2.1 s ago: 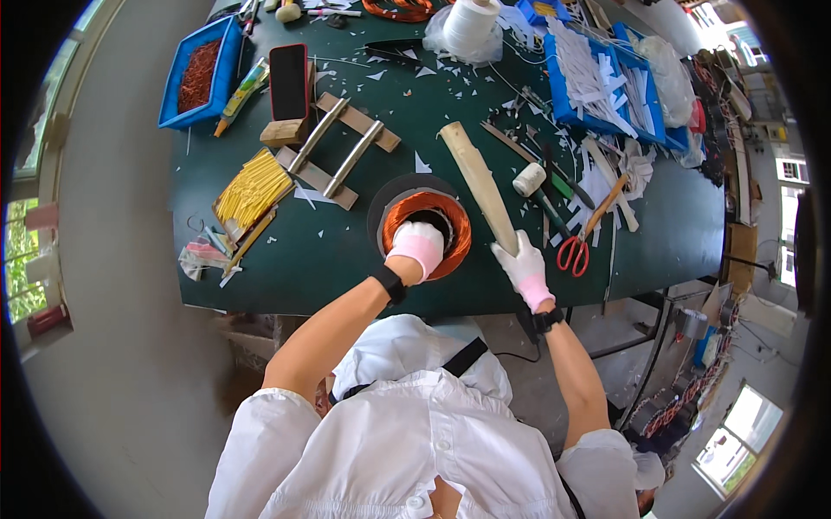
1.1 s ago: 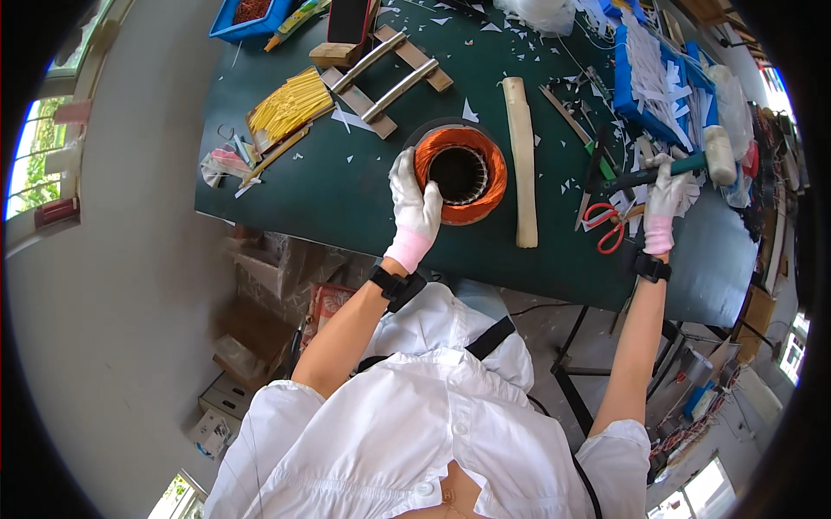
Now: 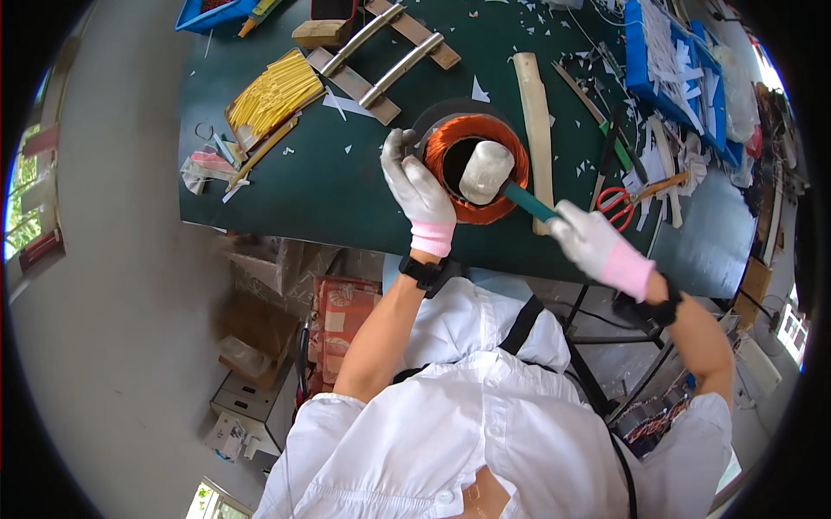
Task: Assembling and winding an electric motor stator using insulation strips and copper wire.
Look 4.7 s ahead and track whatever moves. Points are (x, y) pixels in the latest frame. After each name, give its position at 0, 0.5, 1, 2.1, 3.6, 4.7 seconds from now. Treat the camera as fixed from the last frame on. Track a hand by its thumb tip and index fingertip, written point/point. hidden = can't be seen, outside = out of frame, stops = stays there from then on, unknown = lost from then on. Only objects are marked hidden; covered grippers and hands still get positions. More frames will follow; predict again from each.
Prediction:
white mallet with green handle: (526, 200) (636, 83) (574, 135) (697, 80) (671, 107) (594, 110)
stator with copper windings: (473, 166) (466, 166) (471, 156) (472, 149) (471, 160) (473, 157)
left hand: (407, 161)/(402, 131) (417, 174)/(406, 145) (413, 151)/(405, 121) (401, 151)/(396, 128) (401, 155)/(403, 136) (409, 160)/(409, 141)
right hand: (552, 232)/(562, 232) (605, 126)/(599, 141) (574, 180)/(588, 174) (639, 118)/(625, 131) (632, 134)/(628, 132) (606, 161)/(608, 148)

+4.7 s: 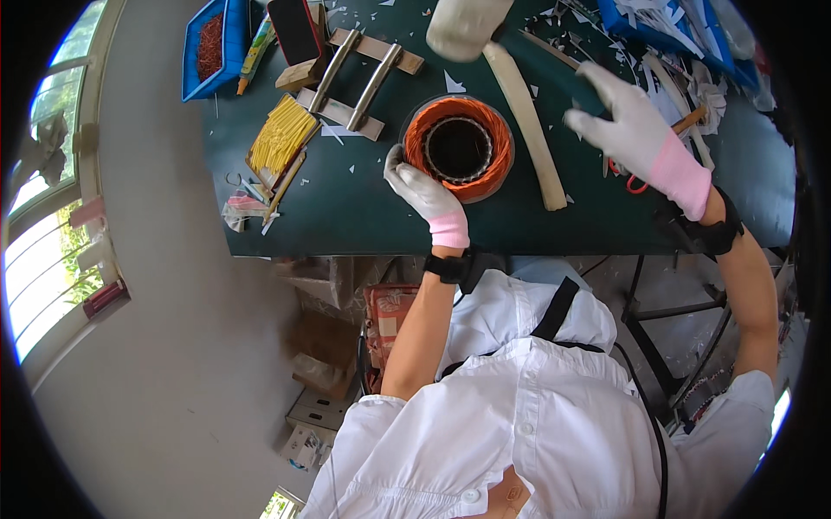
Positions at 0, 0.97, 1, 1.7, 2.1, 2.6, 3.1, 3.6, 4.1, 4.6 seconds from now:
pale wooden stick: (527, 123) (532, 104) (535, 102) (538, 146) (583, 124) (546, 137) (540, 169) (593, 132) (552, 135) (540, 139)
white mallet with green handle: (532, 65) (612, 117) stops
stator with copper windings: (457, 148) (461, 153) (459, 154) (447, 153) (441, 153) (436, 145) (437, 137) (453, 139) (455, 143) (455, 155)
left hand: (396, 166)/(398, 148) (405, 134)/(418, 124) (405, 135)/(418, 125) (407, 129)/(413, 118) (416, 113)/(428, 106) (418, 133)/(410, 106) (425, 134)/(419, 99) (405, 127)/(412, 113) (401, 123)/(415, 111) (421, 168)/(403, 146)
right hand: (574, 115)/(578, 101) (525, 123)/(544, 103) (527, 121)/(545, 104) (546, 175)/(552, 155) (560, 143)/(564, 133) (546, 165)/(554, 150) (529, 190)/(538, 176) (566, 143)/(573, 137) (555, 164)/(564, 145) (552, 171)/(553, 151)

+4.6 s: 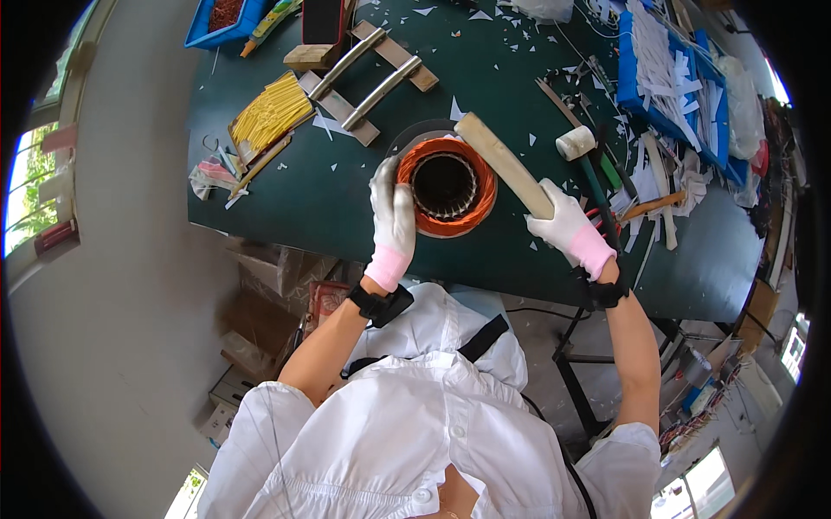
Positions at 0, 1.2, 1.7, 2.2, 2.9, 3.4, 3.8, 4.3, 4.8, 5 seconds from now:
pale wooden stick: (525, 186) (531, 120) stops
left hand: (406, 187)/(393, 160) (340, 382)/(333, 373) (317, 341)/(313, 338) (324, 292)/(321, 295) (306, 288)/(297, 283) (256, 261)/(259, 245) (310, 262)/(313, 250) (336, 231)/(336, 222) stops
right hand: (528, 219)/(533, 200) (505, 383)/(507, 375) (462, 441)/(463, 442) (437, 387)/(440, 394) (460, 334)/(469, 337) (618, 263)/(629, 253) (671, 346)/(680, 343) (741, 160)/(747, 163) (713, 124)/(713, 123) (717, 127)/(717, 125)

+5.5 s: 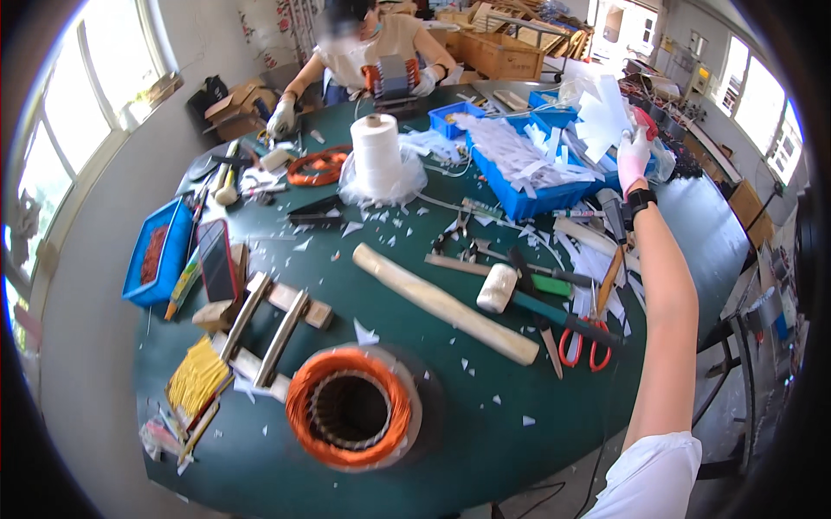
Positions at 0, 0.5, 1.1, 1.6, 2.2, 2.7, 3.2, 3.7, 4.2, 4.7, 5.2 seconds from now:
stator with copper windings: (353, 407) (353, 407) (353, 407) (353, 407) (353, 407) (353, 407) (377, 400) (385, 397) (381, 410) stops
dark round turntable disc: (377, 405) (377, 405) (377, 405) (377, 405) (377, 405) (377, 405) (386, 424) (396, 444) (369, 433) stops
bunch of white insulation strips: (601, 117) (223, 462) (285, 424) stops
left hand: outside (257, 518)/(255, 512) (224, 452)/(227, 421) (80, 271)/(102, 255) (91, 385)/(91, 370) (109, 481)/outside (364, 471)/(356, 439) (365, 453)/(355, 432) outside outside outside
right hand: (625, 129)/(635, 118) (289, 485)/(268, 476) (508, 376)/(507, 366) (571, 281)/(577, 260) (587, 277)/(581, 257) (626, 308)/(614, 313) (430, 302)/(410, 282) (448, 328)/(434, 303) (473, 309)/(461, 288) (486, 308)/(475, 290) (476, 324)/(464, 303)

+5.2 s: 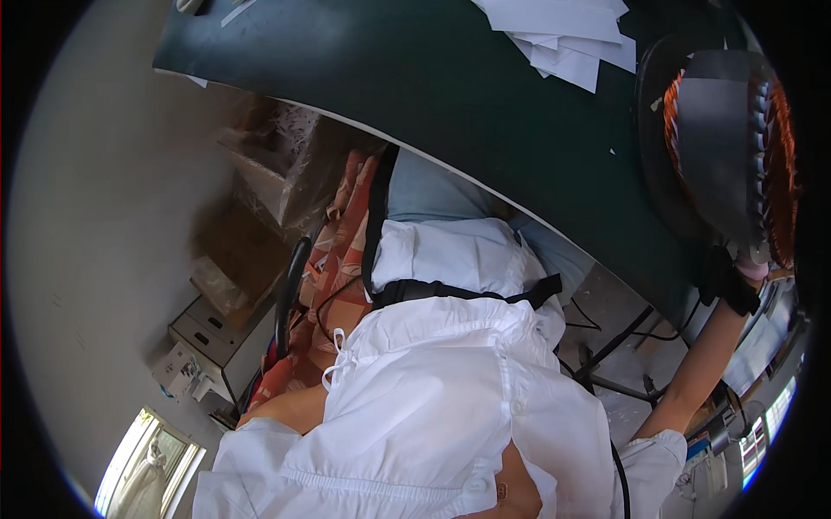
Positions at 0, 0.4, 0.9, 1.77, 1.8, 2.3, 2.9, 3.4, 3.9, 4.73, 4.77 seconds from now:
stator with copper windings: (730, 153) (730, 153) (730, 153) (730, 153) (730, 153) (751, 170) (737, 157) (748, 165) (759, 178) (746, 181) (746, 181)
dark round turntable disc: (688, 140) (688, 140) (688, 140) (688, 140) (688, 140) (705, 178) (687, 156) (681, 143) (696, 150) (683, 149) (683, 149)
single white insulation strip: hidden hidden hidden hidden hidden hidden hidden hidden (768, 381) (715, 411) (711, 410)
left hand: (378, 349)/(381, 349) (372, 346)/(375, 346) (348, 270)/(348, 270) outside outside outside outside (723, 299)/(730, 290) (748, 355)/(766, 359) (707, 393)/(722, 393) (707, 392)/(720, 392)
right hand: (758, 172)/(756, 145) (763, 173)/(761, 146) (758, 141)/(755, 113) (740, 175)/(743, 145) (739, 174)/(742, 144) unknown

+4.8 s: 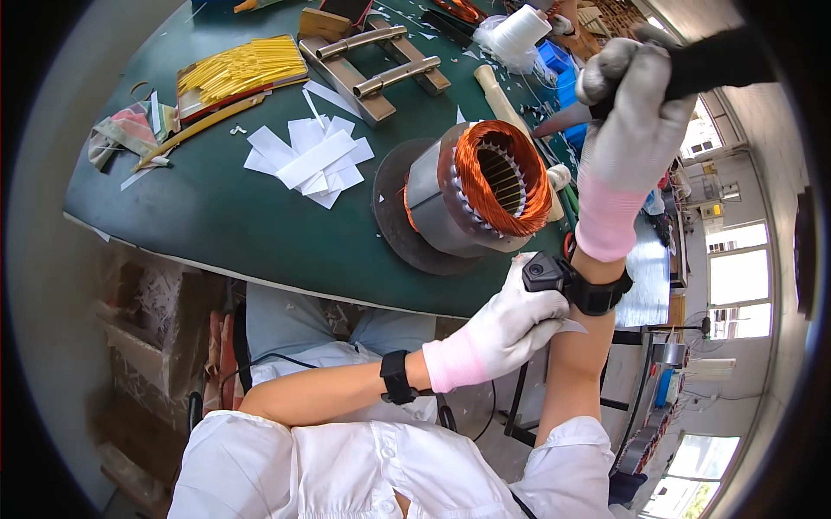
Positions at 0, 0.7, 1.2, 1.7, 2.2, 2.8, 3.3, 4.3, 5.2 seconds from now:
flat blade tool with black taped handle: (643, 88) (632, 88) (583, 97) (604, 100) (462, 20) (444, 29) (468, 26) (452, 51) (545, 53)
single white insulation strip: (571, 326) (569, 327) (561, 336) (560, 320) (458, 244) (461, 256) (460, 257) hidden hidden
left hand: (555, 322)/(563, 310) (549, 334)/(556, 323) (546, 338)/(553, 325) (544, 309)/(546, 291) (535, 267)/(537, 228) (535, 252)/(538, 220) (530, 251)/(536, 226) (539, 278)/(543, 227) (540, 269)/(543, 223)
right hand: (647, 49)/(637, 32) (594, 70)/(595, 52) (605, 49)/(577, 33) (660, 60)/(614, 34) outside outside/(415, 0) outside outside/(423, 1) (539, 13)/(510, 9)

